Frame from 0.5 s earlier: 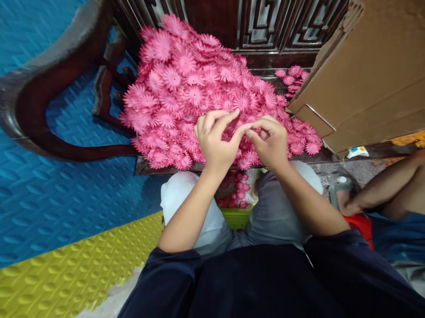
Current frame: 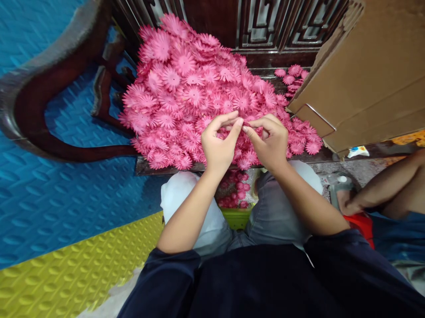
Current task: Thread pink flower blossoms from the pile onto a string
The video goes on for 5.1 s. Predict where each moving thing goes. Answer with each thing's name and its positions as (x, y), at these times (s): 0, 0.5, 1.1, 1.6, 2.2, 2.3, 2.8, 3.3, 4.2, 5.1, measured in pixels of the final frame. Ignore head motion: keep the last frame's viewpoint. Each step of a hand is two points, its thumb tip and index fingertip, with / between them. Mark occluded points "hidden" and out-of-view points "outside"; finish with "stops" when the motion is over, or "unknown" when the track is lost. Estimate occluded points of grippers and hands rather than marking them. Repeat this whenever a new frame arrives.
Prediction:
left hand: (243, 119)/(240, 114) (234, 122)/(233, 116) (237, 127)/(230, 120) (239, 125)/(235, 116) (238, 128)/(234, 119) (239, 129)/(234, 120) (235, 125)/(235, 117) (238, 126)/(241, 128) (240, 125)/(241, 129) (238, 129)/(238, 132)
right hand: (245, 127)/(245, 129) (242, 128)/(242, 128) (238, 135)/(239, 136) (241, 123)/(242, 135) (245, 132)/(245, 136) (245, 132)/(248, 137) (246, 130)/(247, 136) (243, 127)/(246, 127) (248, 126)/(250, 134) (237, 129)/(242, 131)

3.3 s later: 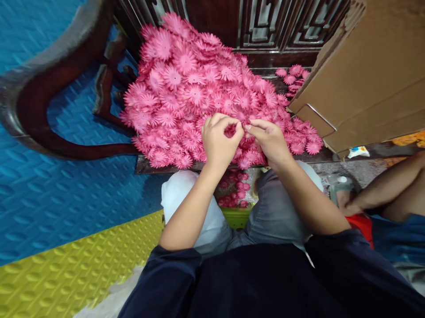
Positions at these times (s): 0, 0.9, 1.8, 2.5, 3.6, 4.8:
left hand: (238, 125)/(241, 127) (240, 124)/(241, 128) (238, 128)/(238, 131) (240, 126)/(241, 129) (239, 131)/(239, 133) (228, 128)/(229, 131)
right hand: (244, 126)/(246, 126) (248, 126)/(250, 133) (238, 128)/(242, 130) (239, 126)/(248, 135) (255, 117)/(257, 126) (240, 132)/(242, 134)

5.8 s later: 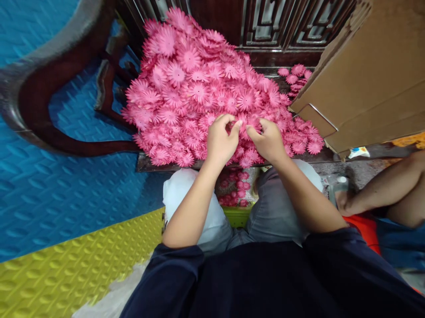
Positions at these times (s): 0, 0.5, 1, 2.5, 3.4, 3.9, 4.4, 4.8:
stack of pink flower blossoms: (245, 125) (245, 124) (295, 121) (257, 128) (257, 127) (249, 133) (248, 131) (246, 124)
right hand: (247, 127)/(256, 134) (252, 125)/(259, 133) (286, 118)/(288, 124) (246, 126)/(248, 127) (253, 115)/(249, 121) (238, 133)/(237, 134) (237, 130)/(240, 127) (239, 128)/(241, 130)

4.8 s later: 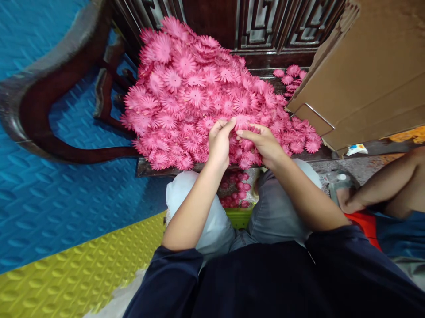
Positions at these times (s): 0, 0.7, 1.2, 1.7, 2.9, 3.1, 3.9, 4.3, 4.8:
left hand: (237, 114)/(228, 131) (239, 116)/(232, 130) (237, 115)/(230, 128) (244, 123)/(246, 124) (238, 126)/(238, 128) (239, 126)/(239, 129) (235, 125)/(235, 126) (238, 128)/(239, 129) (229, 119)/(228, 124)
right hand: (236, 130)/(239, 132) (243, 124)/(243, 129) (241, 125)/(242, 133) (243, 127)/(244, 126) (248, 121)/(247, 123) (244, 124)/(244, 126) (244, 127)/(243, 131) (246, 126)/(248, 129) (247, 124)/(248, 126)

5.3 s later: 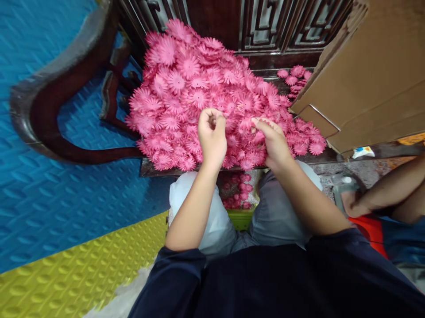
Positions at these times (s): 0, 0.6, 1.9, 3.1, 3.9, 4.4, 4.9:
stack of pink flower blossoms: (248, 125) (249, 126) (246, 115) (252, 126) (250, 121) (260, 133) (260, 135)
pink flower blossom: hidden hidden (221, 109) (195, 97) hidden hidden hidden
left hand: (221, 112)/(222, 119) (247, 124)/(247, 127) (202, 103)/(207, 120) (187, 104)/(186, 102) (247, 128)/(248, 129) (192, 103)/(180, 105) (166, 95)/(155, 93)
right hand: (251, 120)/(254, 127) (251, 126)/(251, 130) (255, 118)/(257, 128) (256, 125)/(257, 126) stops

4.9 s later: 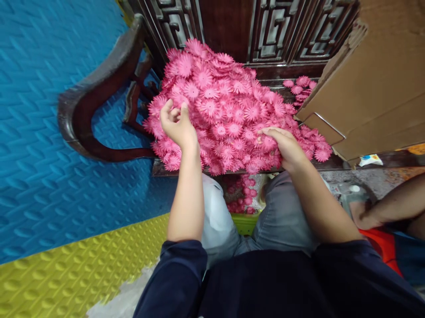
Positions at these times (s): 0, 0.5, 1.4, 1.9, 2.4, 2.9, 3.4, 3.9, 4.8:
stack of pink flower blossoms: (266, 140) (252, 127) (253, 130) stops
left hand: (181, 102)/(172, 100) (249, 122)/(239, 109) (252, 128)/(250, 132) (249, 126)/(247, 128) (253, 129)/(251, 130) (254, 127)/(249, 132) (258, 131)/(254, 130) (256, 131)/(250, 134) (255, 132)/(251, 134)
right hand: (262, 132)/(260, 131) (257, 125)/(253, 125) (254, 132)/(258, 130) (257, 129)/(259, 126) (255, 131)/(258, 129) (253, 133)/(255, 130) (255, 133)/(257, 131) (253, 135)/(253, 133) (254, 133)/(252, 131)

